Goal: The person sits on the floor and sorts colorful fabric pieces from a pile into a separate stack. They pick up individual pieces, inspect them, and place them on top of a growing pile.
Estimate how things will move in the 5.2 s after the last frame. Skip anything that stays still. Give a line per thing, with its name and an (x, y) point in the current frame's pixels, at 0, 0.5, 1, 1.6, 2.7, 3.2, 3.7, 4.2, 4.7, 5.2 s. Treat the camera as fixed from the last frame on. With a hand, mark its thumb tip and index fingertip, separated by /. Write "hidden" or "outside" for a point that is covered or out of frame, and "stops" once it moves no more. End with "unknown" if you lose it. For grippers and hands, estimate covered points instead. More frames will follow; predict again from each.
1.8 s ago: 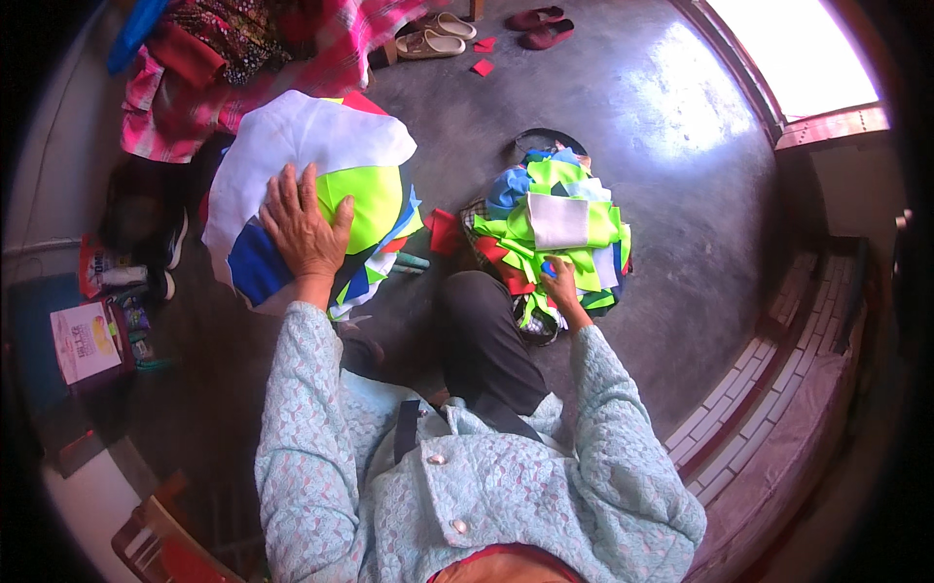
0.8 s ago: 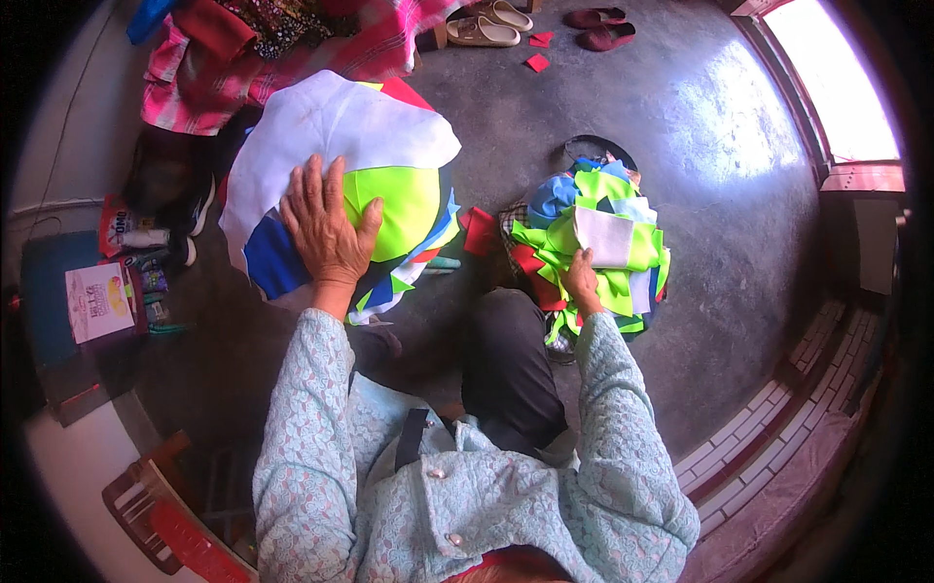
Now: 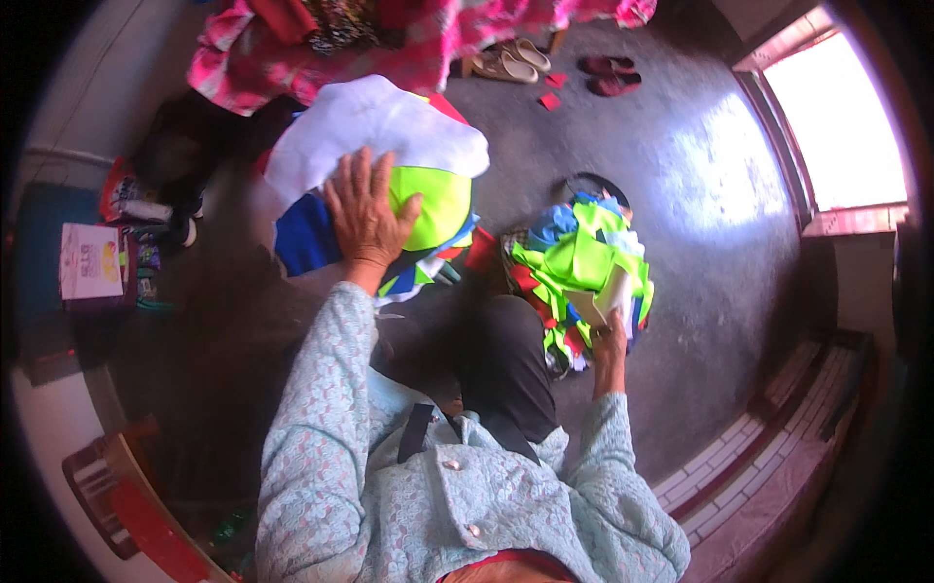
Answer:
off-white fabric piece: (613, 296) (591, 205) (313, 220) (300, 221) (291, 221) stops
neon green fabric piece: (603, 312) (603, 312) (603, 312) (603, 312) (603, 312) (603, 312) (603, 311) (577, 292) (580, 267) (398, 187)
left hand: (418, 193)/(386, 155) (431, 188)/(397, 151) (215, 248)/(218, 235) (395, 176)/(366, 144) (374, 182)/(347, 149) (373, 184)/(345, 152) (371, 190)/(341, 157) (360, 192)/(333, 158) (390, 182)/(355, 152) (382, 180)/(349, 153)
right hand: (617, 309)/(611, 305) (622, 235)/(616, 217) (336, 279)/(314, 225) (333, 267)/(322, 221) (536, 331)/(544, 319) (552, 294)/(565, 275) (556, 275)/(570, 271) (585, 300)/(588, 302) (595, 279)/(594, 269) (419, 221)/(411, 191)

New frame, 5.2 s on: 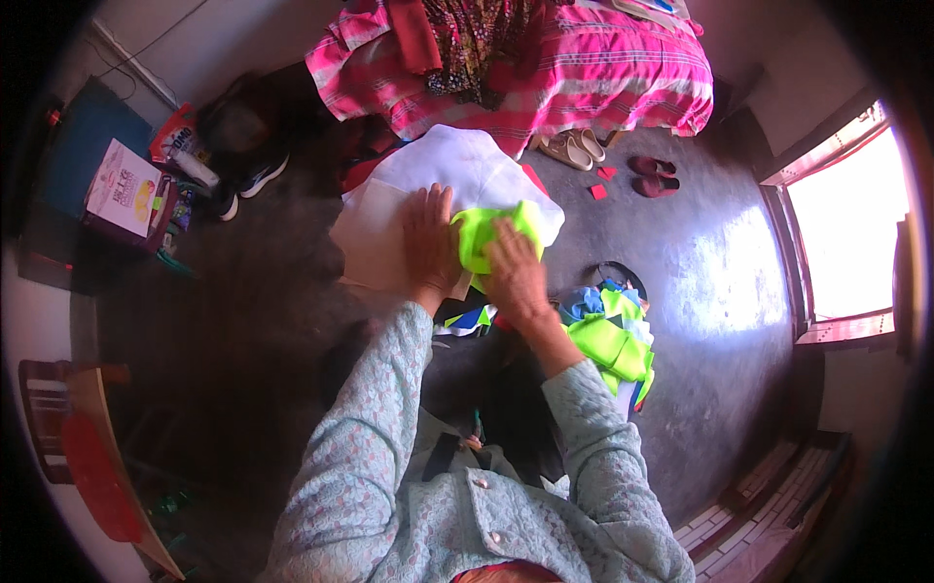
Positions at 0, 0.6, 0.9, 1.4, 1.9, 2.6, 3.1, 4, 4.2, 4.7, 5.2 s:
neon green fabric piece: (493, 236) (483, 244) (508, 240) (503, 254) stops
neon green fabric piece: (642, 351) (642, 351) (642, 351) (642, 351) (642, 351) (642, 351) (643, 350) (629, 335) (644, 246) (475, 169) (486, 175)
left hand: (466, 225)/(445, 192) (423, 208)/(421, 189) (481, 223)/(490, 211) (488, 238)/(489, 207) (487, 238)/(489, 209) (481, 240)/(481, 212) (483, 241)/(482, 212) (497, 242)/(498, 213) (501, 242)/(500, 212) (505, 245)/(495, 212) (493, 244)/(479, 198)
right hand: (489, 269)/(493, 242) (443, 286)/(454, 239) (437, 287)/(453, 240) (531, 325)/(542, 296) (586, 380)/(582, 377) (576, 372)/(594, 364) (624, 367)/(623, 367) (634, 341)/(637, 335) (658, 256)/(667, 248) (493, 229)/(485, 190) (510, 235)/(513, 212)

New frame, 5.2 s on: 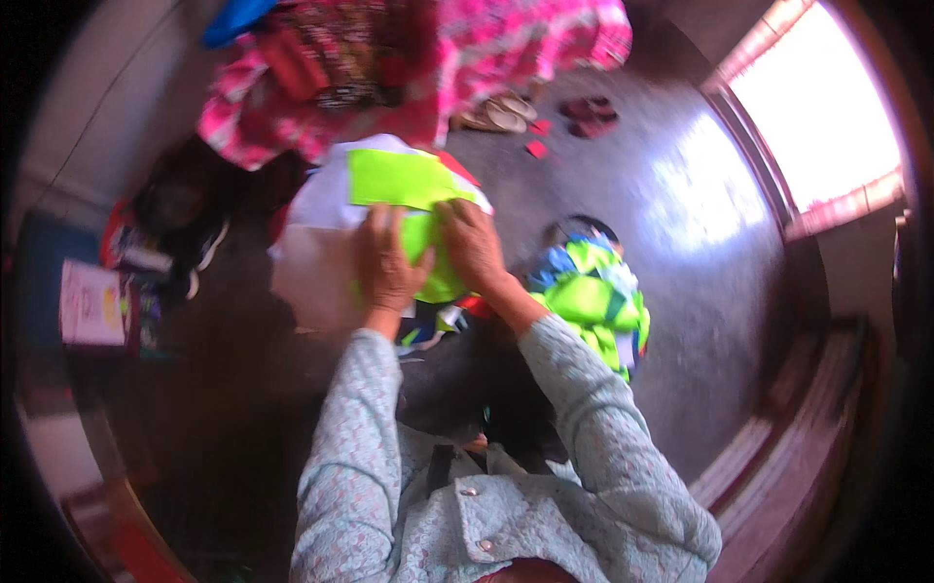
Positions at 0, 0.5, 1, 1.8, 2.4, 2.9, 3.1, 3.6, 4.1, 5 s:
neon green fabric piece: (580, 299) (580, 299) (580, 299) (576, 305) (607, 326) (629, 219) (581, 105) (349, 187) (343, 180) (343, 180)
right hand: (451, 230)/(446, 206) (544, 264)/(549, 247) (591, 327)/(599, 325) (592, 318)/(594, 318) (630, 334)/(632, 324) (659, 217)/(662, 201) (576, 117)/(588, 100) (331, 279)/(314, 240) (398, 353)/(373, 324) (538, 328)/(537, 307)

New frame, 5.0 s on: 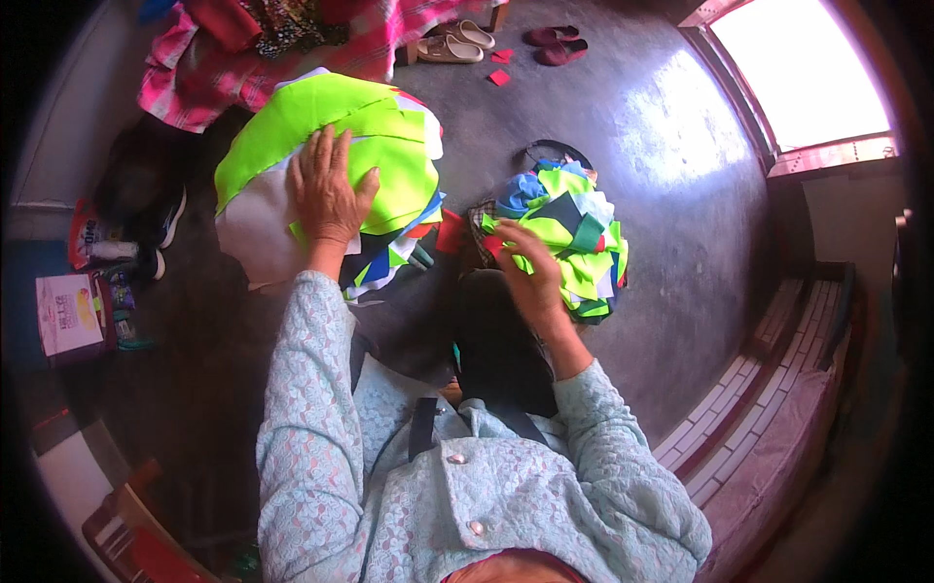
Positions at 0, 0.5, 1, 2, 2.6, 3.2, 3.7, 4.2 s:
neon green fabric piece: (549, 233) (549, 233) (550, 235) (573, 263) (349, 140) stops
right hand: (502, 257)/(499, 233) (531, 256)/(527, 242) (523, 253)/(523, 252) (602, 230)/(600, 224) (361, 187)/(356, 157) (359, 195)/(351, 161) (368, 186)/(359, 152) (361, 196)/(350, 160)

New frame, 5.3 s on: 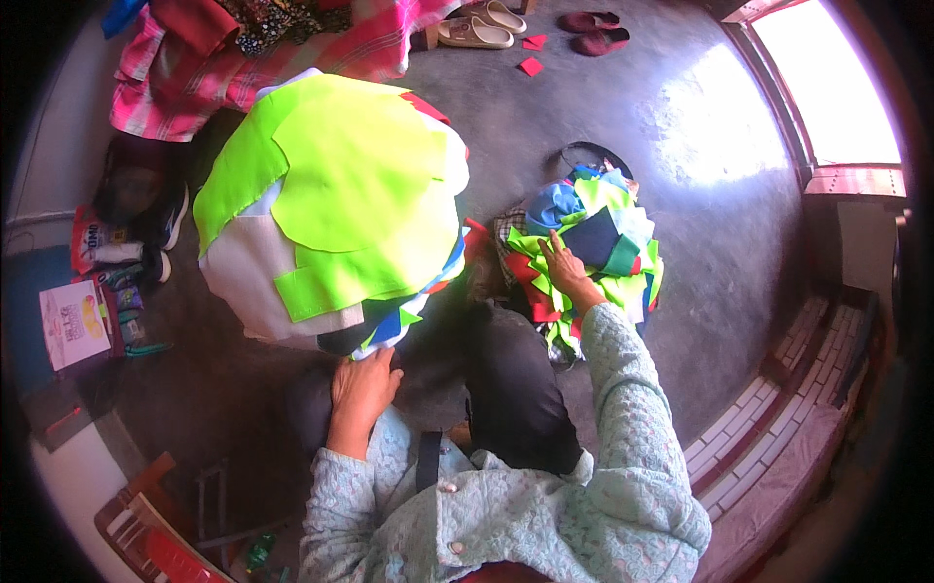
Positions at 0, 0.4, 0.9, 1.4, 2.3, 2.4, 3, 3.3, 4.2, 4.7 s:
neon green fabric piece: hidden (572, 254) (596, 270) (533, 346) (384, 375) (373, 370) (205, 324) (261, 259) stops
neon green fabric piece: hidden hidden hidden hidden (446, 366) (443, 367) (451, 361) (447, 363) (434, 376) (359, 365)
left hand: (399, 374)/(388, 356) (400, 373)/(389, 352) (400, 365)/(390, 343) (416, 357)/(408, 335) (336, 374)/(343, 341) (330, 374)/(336, 340) (176, 327)/(176, 260) (235, 275)/(236, 252) (416, 389)/(425, 349) (319, 389)/(326, 336)
right hand: (555, 265)/(541, 240) (581, 268)/(582, 263) (618, 279)/(625, 271) (586, 324)/(560, 298) (454, 325)/(436, 310) (454, 324)/(437, 311) (453, 320)/(437, 310) (452, 323)/(434, 314) (453, 331)/(427, 308) (462, 318)/(440, 289)

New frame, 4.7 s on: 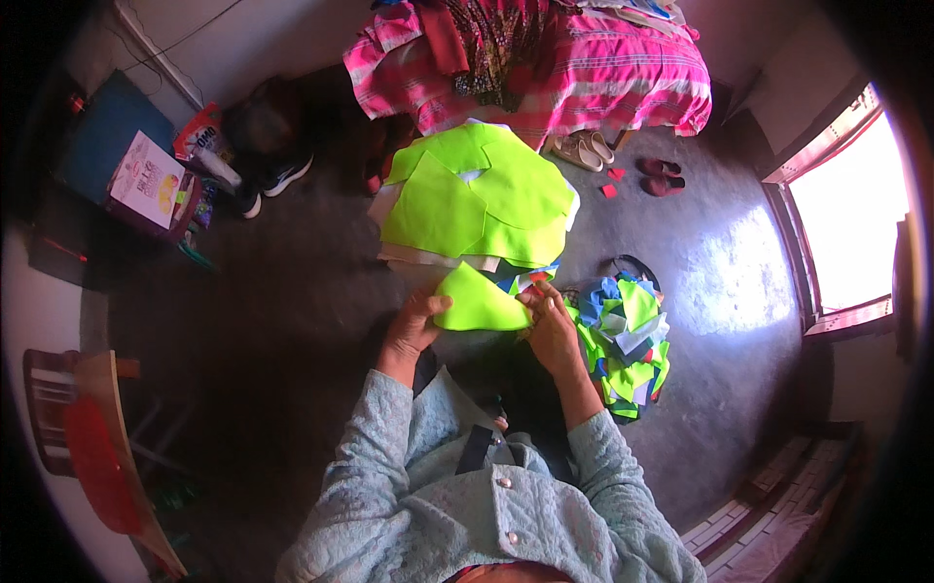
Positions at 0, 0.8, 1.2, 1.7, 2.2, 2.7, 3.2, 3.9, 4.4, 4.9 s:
neon green fabric piece: (476, 302) (461, 193) (462, 191) stops
pale bluish-white fabric piece: (639, 335) (639, 335) (639, 335) (639, 335) (639, 335) (639, 335) (642, 331) (638, 344) (637, 341) (626, 370)
left hand: (447, 301)/(460, 275) (445, 217)/(429, 205) (441, 218)/(422, 198) (509, 223)/(492, 185) stops
right hand: (551, 300)/(539, 282) (542, 305)/(528, 296) (542, 304)/(529, 294) (547, 309)/(533, 299) (618, 332)/(613, 322) (614, 348)/(620, 346) (618, 342)/(620, 342) (619, 367)/(621, 367) (606, 348)/(606, 345) (586, 382)/(585, 382)

